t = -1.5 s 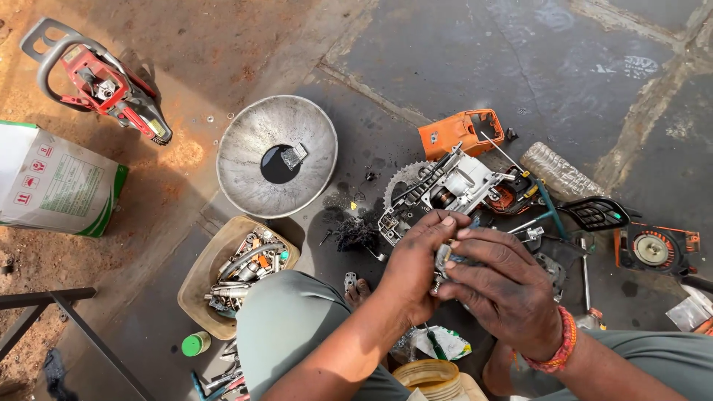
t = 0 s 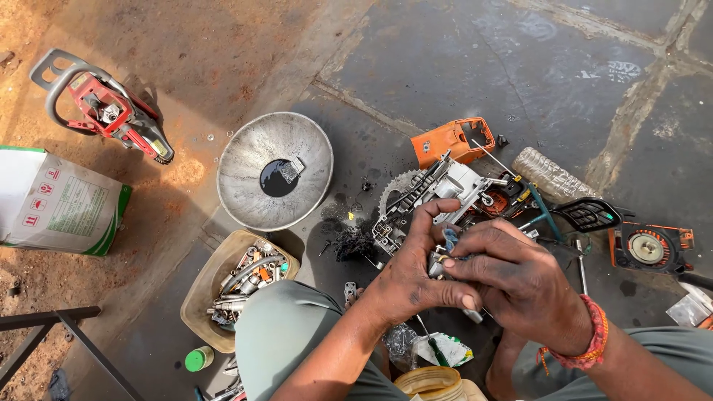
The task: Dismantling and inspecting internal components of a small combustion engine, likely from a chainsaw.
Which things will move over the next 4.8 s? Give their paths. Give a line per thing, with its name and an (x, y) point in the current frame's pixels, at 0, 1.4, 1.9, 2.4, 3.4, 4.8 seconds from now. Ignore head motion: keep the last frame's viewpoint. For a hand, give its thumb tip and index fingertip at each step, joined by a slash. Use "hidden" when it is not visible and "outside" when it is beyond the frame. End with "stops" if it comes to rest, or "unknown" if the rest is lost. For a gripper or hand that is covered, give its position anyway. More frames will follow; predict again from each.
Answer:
small metal carburetor: (439, 263) (436, 260) (433, 251) (448, 260) (447, 274) (425, 255)
multicolored wad of cleaning rag: (452, 241) (488, 264) (472, 262) (481, 262) (543, 227) (467, 275)
left hand: (475, 298)/(453, 203) (425, 223)/(440, 242) (409, 218)/(434, 237) (432, 236)/(433, 242) (432, 224)/(455, 256) (410, 221)/(432, 228)
right hand: (466, 283)/(451, 263) (469, 273)/(469, 255) (450, 266)/(451, 247) (455, 277)/(458, 259) (515, 236)/(521, 222) (439, 276)/(439, 250)

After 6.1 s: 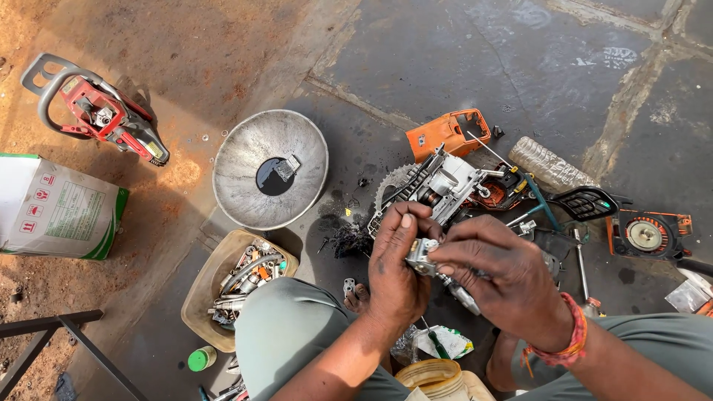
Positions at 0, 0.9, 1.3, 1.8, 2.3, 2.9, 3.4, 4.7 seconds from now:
small metal carburetor: (423, 255) (446, 282) (448, 295) (435, 293) (430, 286) (431, 274) (446, 277) (433, 239)
multicolored wad of cleaning rag: (474, 271) (484, 270) (484, 277) (472, 293) (467, 290) (479, 296) (476, 272) (482, 247)
left hand: (406, 215)/(426, 211) (434, 221)/(454, 226) (440, 229)/(462, 226) (419, 223)/(453, 229) (414, 224)/(441, 221) (409, 210)/(440, 220) (436, 229)/(434, 221) (469, 252)/(424, 196)
right hand: (443, 272)/(437, 253) (454, 278)/(451, 262) (456, 294)/(453, 279) (457, 300)/(443, 279) (467, 283)/(459, 271) (459, 289)/(444, 275) (459, 277)/(455, 260) (456, 247)/(449, 240)

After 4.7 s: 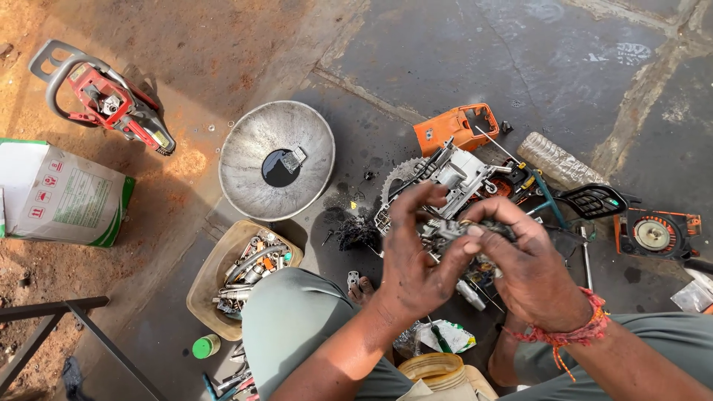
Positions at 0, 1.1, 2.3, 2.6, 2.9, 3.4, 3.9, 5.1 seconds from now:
small metal carburetor: (441, 234) (413, 221) (428, 221) (431, 221) (437, 225) (430, 228) (435, 223) (443, 227)
multicolored wad of cleaning rag: (490, 243) (502, 242) (410, 258) (410, 355) (477, 260) (477, 256) (477, 253) (489, 268)
left hand: (478, 248)/(433, 189) (403, 186)/(419, 195) (470, 239)/(443, 200) (420, 197)/(437, 200) (416, 206)/(424, 203) (408, 205)/(427, 204) (408, 206)/(425, 201) (415, 220)/(421, 209)
right hand: (463, 242)/(456, 235) (480, 243)/(475, 230) (432, 289)/(402, 274) (428, 364)/(410, 342) (471, 277)/(465, 248) (441, 267)/(429, 235) (469, 262)/(464, 241) (472, 246)/(468, 233)

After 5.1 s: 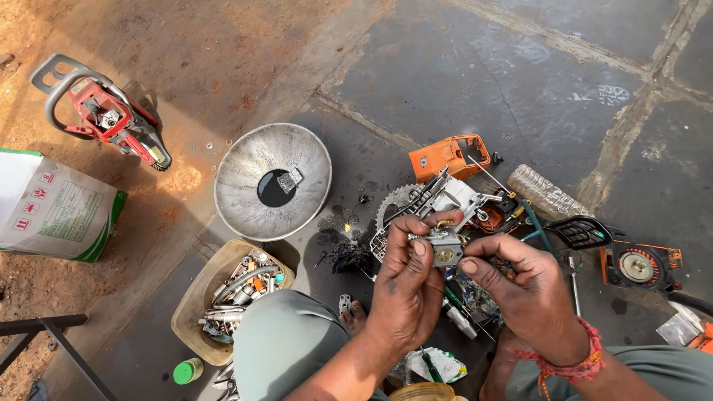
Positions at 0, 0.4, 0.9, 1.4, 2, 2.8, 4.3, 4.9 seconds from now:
small metal carburetor: (443, 247) (457, 254) (464, 261) (459, 265) (455, 260) hidden (458, 263) (454, 279)
multicolored wad of cleaning rag: (483, 290) (500, 300) (546, 245) (493, 273) (489, 292) (616, 260) (512, 295) (501, 301)
left hand: (417, 240)/(422, 230) (439, 257)/(454, 238) (469, 284)/(466, 235) (473, 285)/(468, 233) (468, 288)/(468, 236) outside/(527, 373) (480, 298)/(463, 232) (422, 285)/(477, 230)
right hand: (468, 268)/(464, 255) (491, 248)/(484, 267) (525, 258)/(520, 230) (482, 271)/(486, 255) (482, 271)/(485, 257) (612, 225)/(609, 213) (486, 282)/(488, 262) (463, 304)/(468, 255)

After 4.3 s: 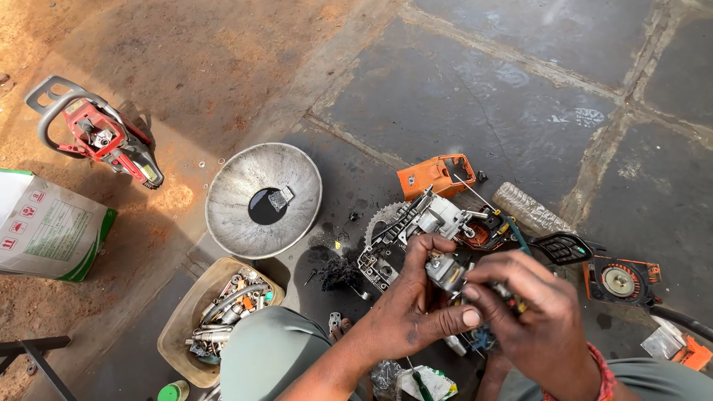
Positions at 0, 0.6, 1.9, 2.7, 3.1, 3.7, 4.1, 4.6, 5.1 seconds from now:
small metal carburetor: (446, 273) (442, 288) (481, 267) (485, 264) (485, 265) stops
multicolored wad of cleaning rag: (497, 303) (486, 308) (518, 299) (525, 284) (526, 284) (524, 282) stops
left hand: (467, 306)/(450, 243) (411, 294)/(463, 242) (449, 279)/(449, 262) (457, 275)/(454, 263) (460, 279)/(456, 265) (462, 281)/(458, 264) (461, 281)/(458, 262) (453, 273)/(454, 261) (456, 276)/(454, 264)
right hand: (472, 292)/(473, 273) (451, 313)/(455, 265) (486, 284)/(505, 272) (490, 283)/(514, 256) (490, 283)/(514, 253) (489, 280)/(513, 250) (486, 282)/(512, 250) (484, 287)/(501, 246) (487, 285)/(501, 245)

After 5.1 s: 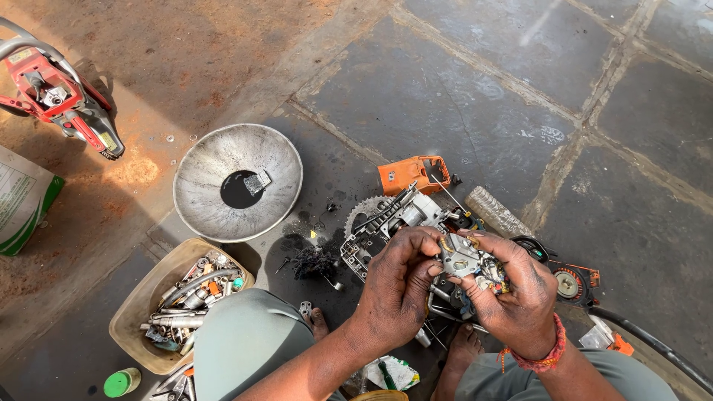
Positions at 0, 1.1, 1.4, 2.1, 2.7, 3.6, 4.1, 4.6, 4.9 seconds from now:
small metal carburetor: (460, 257) (459, 257) (457, 256) (405, 250) (469, 217) (481, 256) (411, 301) (368, 328) (365, 324)
multicolored wad of cleaning rag: (491, 274) (490, 274) (487, 274) (505, 239) (492, 234) hidden hidden hidden hidden
left hand: (437, 263)/(438, 251) (433, 262)/(435, 249) (431, 262)/(433, 247) (423, 241)/(425, 220) (414, 244)/(419, 199) (419, 239)/(420, 217) unknown
right hand: (463, 273)/(478, 237) (464, 275)/(477, 237) (461, 275)/(471, 238) (461, 241)/(469, 208) (482, 224)/(471, 210) (469, 261)/(482, 250) (404, 333)/(406, 330) (366, 329)/(374, 323) (366, 325)/(369, 316)

